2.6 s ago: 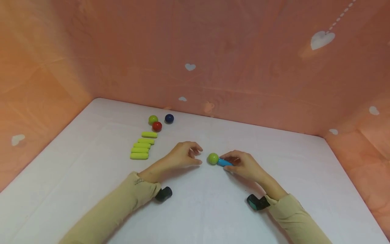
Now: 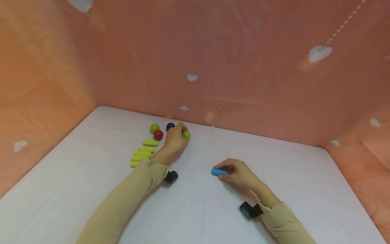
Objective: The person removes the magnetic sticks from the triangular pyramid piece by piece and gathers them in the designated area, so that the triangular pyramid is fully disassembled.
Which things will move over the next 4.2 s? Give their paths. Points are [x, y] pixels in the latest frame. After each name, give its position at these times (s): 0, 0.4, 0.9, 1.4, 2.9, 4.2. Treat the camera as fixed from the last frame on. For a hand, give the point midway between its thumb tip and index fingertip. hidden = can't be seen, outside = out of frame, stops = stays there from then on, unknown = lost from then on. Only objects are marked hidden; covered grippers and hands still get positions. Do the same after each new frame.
left hand: [185, 134] [185, 131] [184, 131] [183, 131] [215, 167] [211, 172]
right hand: [214, 173] [214, 174] [214, 174] [214, 174] [232, 175] [232, 176]

